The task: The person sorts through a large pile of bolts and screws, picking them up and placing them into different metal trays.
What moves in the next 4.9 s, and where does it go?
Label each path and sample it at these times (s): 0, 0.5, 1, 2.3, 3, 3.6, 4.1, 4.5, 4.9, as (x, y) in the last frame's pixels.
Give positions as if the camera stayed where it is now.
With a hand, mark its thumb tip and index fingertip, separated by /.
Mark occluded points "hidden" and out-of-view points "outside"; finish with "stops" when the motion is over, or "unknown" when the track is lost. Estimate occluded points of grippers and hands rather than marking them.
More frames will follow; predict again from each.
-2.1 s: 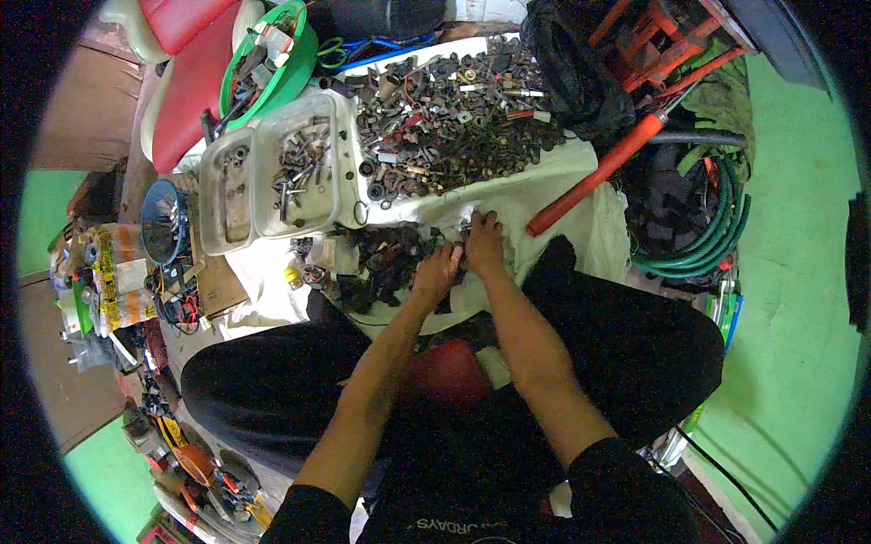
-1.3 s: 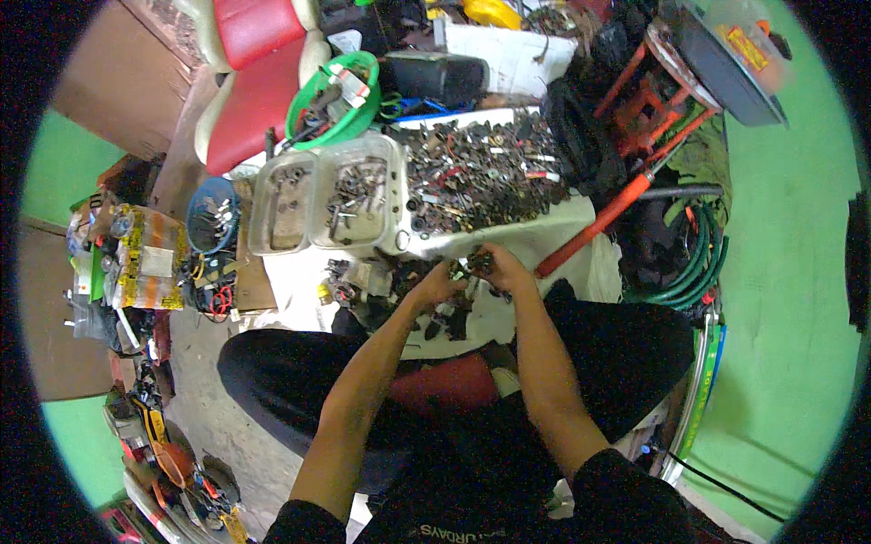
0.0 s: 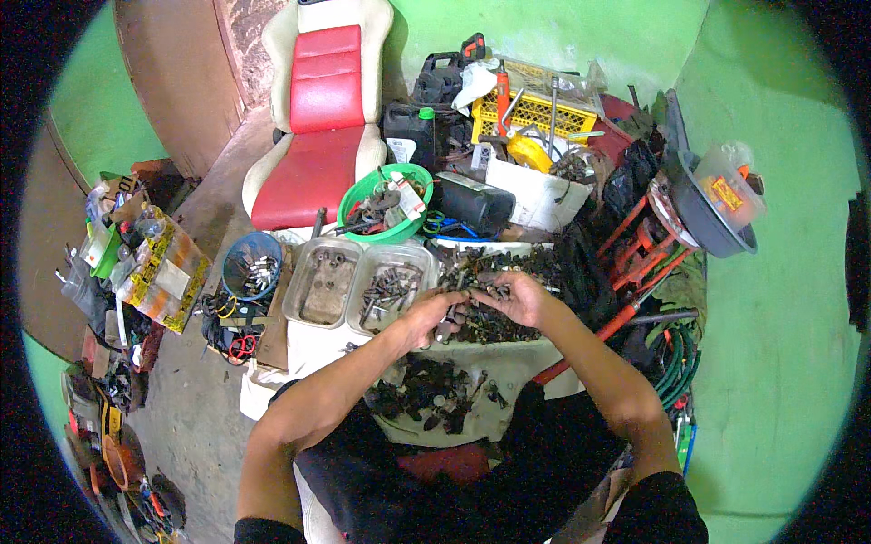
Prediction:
handful of bolts and small metal parts: (470, 302) (479, 296) (470, 302) (450, 280) (429, 281) (420, 277) (417, 280) (390, 269) (389, 275)
left hand: (466, 295)/(469, 301) (461, 282)/(473, 285) (449, 254)/(468, 255) (450, 266)/(438, 272) (425, 273)/(410, 274) (414, 278)/(403, 267) (422, 274)/(414, 272) (397, 262)/(390, 267) (382, 249)/(396, 254)
right hand: (494, 282)/(484, 278) (491, 272)/(490, 278) (468, 279)/(464, 296) (464, 276)/(457, 273) (439, 271)/(430, 273) (432, 271)/(423, 272) (428, 265)/(421, 274) (430, 284)/(424, 286) (420, 270)/(413, 269)

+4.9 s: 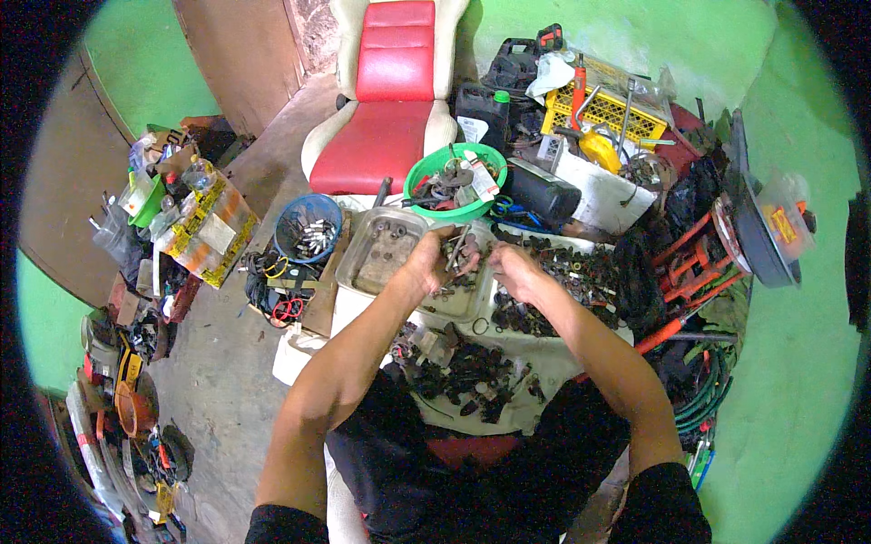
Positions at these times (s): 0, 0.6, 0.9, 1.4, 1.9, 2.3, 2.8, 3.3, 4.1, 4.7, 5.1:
handful of bolts and small metal parts: (459, 254) (461, 268) (453, 272) (444, 253) (444, 266) (421, 275) hidden hidden hidden hidden hidden
long dark bolt: (457, 245) (468, 269) (477, 271) hidden hidden hidden hidden hidden hidden hidden hidden
left hand: (455, 227)/(469, 234) (462, 240)/(482, 254) (450, 241)/(471, 255) (443, 235)/(462, 232) (450, 245)/(462, 246) (423, 265)/(428, 268) (345, 264)/(335, 259) (385, 261)/(387, 249) (483, 356)/(491, 348) (463, 407)/(452, 394) (463, 415)/(455, 394)
right hand: (491, 254)/(483, 251) (486, 256)/(492, 259) (495, 272)/(495, 283) (486, 257)/(488, 263) (468, 265)/(470, 262) (432, 274)/(431, 281) (364, 259)/(365, 264) (438, 263)/(437, 263) (543, 365)/(542, 353) (494, 411)/(480, 396) (485, 411)/(474, 400)

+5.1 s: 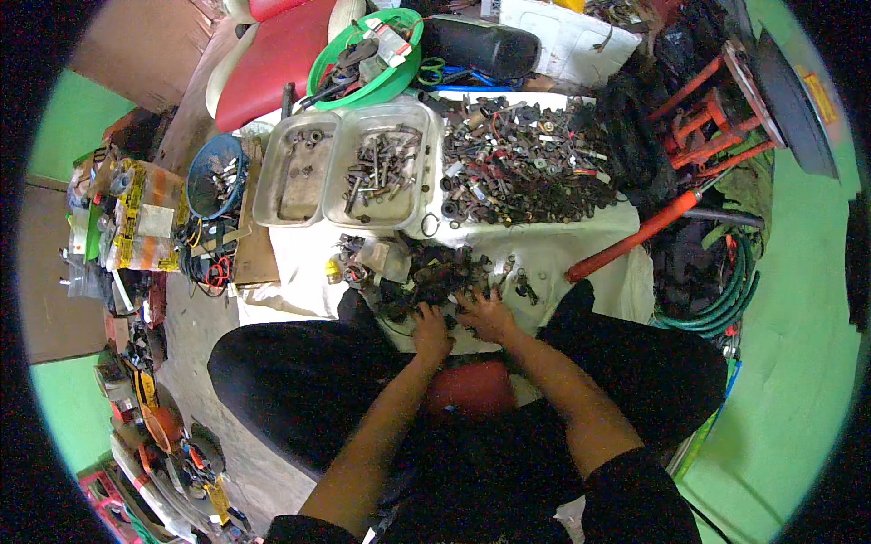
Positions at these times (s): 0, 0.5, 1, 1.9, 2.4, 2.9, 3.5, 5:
handful of dark mixed scrap parts: (470, 283) (485, 275) (539, 286) (518, 285) (490, 269) (491, 205) (466, 152) (476, 140)
left hand: (446, 330)/(432, 307) (451, 311)/(437, 291) (481, 298)/(495, 267) (456, 290)/(468, 271) (472, 292)/(468, 260) (454, 200)/(472, 205) (444, 138)/(454, 139) (480, 140)/(469, 129)
right hand: (469, 321)/(454, 311) (482, 295)/(482, 263) (548, 263)/(542, 264) (529, 261)/(521, 267) (513, 244)/(501, 249) (528, 156)/(515, 165) (497, 101)/(474, 108) (491, 133)/(486, 128)

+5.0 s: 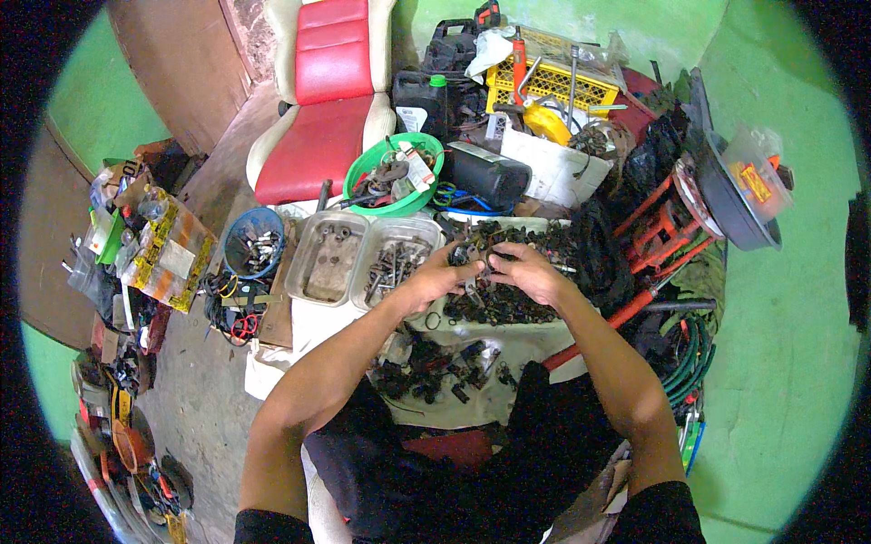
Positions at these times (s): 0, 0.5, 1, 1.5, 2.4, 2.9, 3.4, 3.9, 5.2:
handful of dark mixed scrap parts: (479, 260) (480, 249) (473, 246) (408, 249) (395, 246) (424, 250) (437, 239) (441, 243) (351, 249)
left hand: (483, 262)/(475, 251) (456, 236)/(467, 243) (470, 247)/(458, 249) (384, 234)/(386, 236) (397, 240)/(402, 237) (410, 220)/(419, 228) (417, 208)/(437, 218) (415, 211)/(423, 211) (371, 256)/(364, 252)
right hand: (491, 257)/(487, 251) (525, 221)/(508, 228) (516, 215)/(497, 223) (442, 228)/(440, 232) (414, 246)/(415, 239) (440, 239)/(438, 239) (427, 251)/(438, 243) (458, 234)/(450, 239) (430, 246)/(434, 239)

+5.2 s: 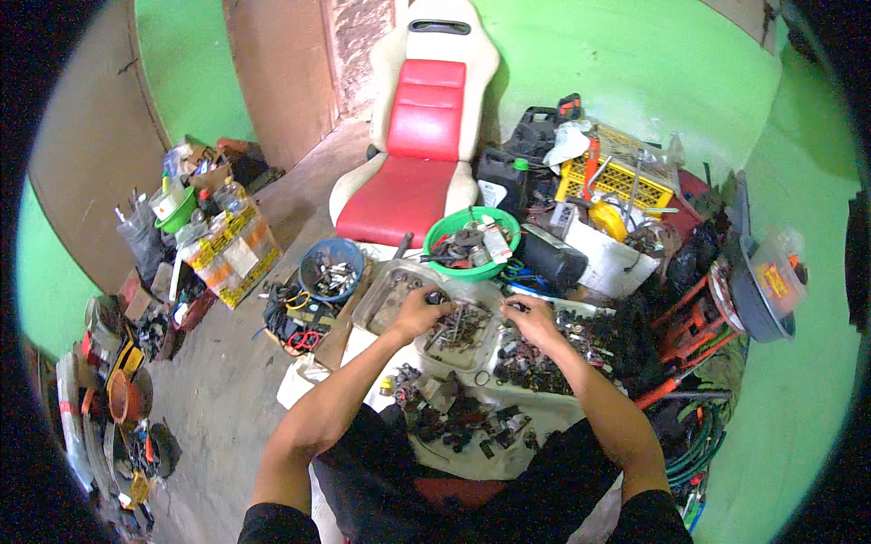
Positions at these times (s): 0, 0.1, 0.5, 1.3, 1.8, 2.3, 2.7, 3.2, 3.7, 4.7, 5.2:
handful of dark mixed scrap parts: (435, 299) (419, 308) (357, 327) (336, 312) (393, 292) (461, 274) (544, 290) (571, 314) (574, 324) (538, 323) (501, 237)
left hand: (452, 309)/(445, 304) (435, 321)/(429, 310) (365, 336)/(359, 315) (344, 322)/(342, 326) (385, 273)/(398, 278) (450, 260)/(476, 257) (529, 293)/(543, 279) (552, 299)/(563, 292) (574, 321)/(568, 293) (518, 297)/(510, 288) (452, 282)/(443, 277)
right hand: (503, 311)/(506, 307) (488, 320)/(490, 318) (404, 360)/(408, 363) (333, 283)/(334, 287) (472, 239)/(463, 240) (472, 278)/(482, 245) (561, 298)/(562, 277) (604, 313)/(591, 304) (604, 306)/(578, 303) (542, 300)/(533, 305) (490, 243)/(508, 225)

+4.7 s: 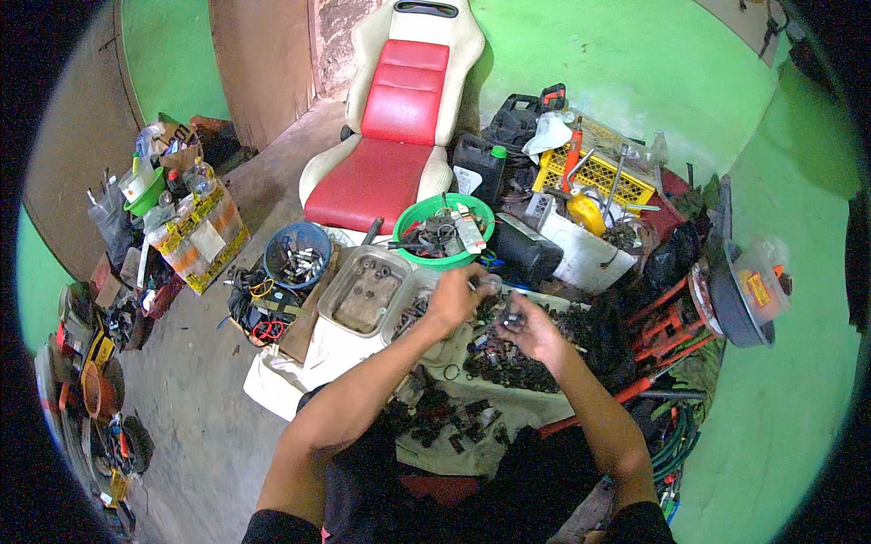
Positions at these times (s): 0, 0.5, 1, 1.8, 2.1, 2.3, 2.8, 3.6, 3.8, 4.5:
handful of dark mixed scrap parts: (510, 318) (473, 225) hidden hidden hidden hidden hidden hidden hidden hidden
left hand: (490, 291)/(481, 281) (420, 272)/(411, 267) (378, 288)/(376, 281) (444, 329)/(453, 313) (454, 348)/(465, 334) (446, 349)/(457, 334) (444, 350)/(448, 337) (480, 339)/(479, 331) (470, 341)/(473, 331) (405, 328)/(405, 314)
right hand: (515, 294)/(505, 299) (462, 232)/(481, 213) (398, 277)/(395, 275) (507, 377)/(501, 364) (466, 386)/(453, 376) (461, 379)/(457, 371) (474, 385)/(478, 375) (492, 343)/(489, 341) (485, 381)/(476, 367) (459, 355)/(459, 352)

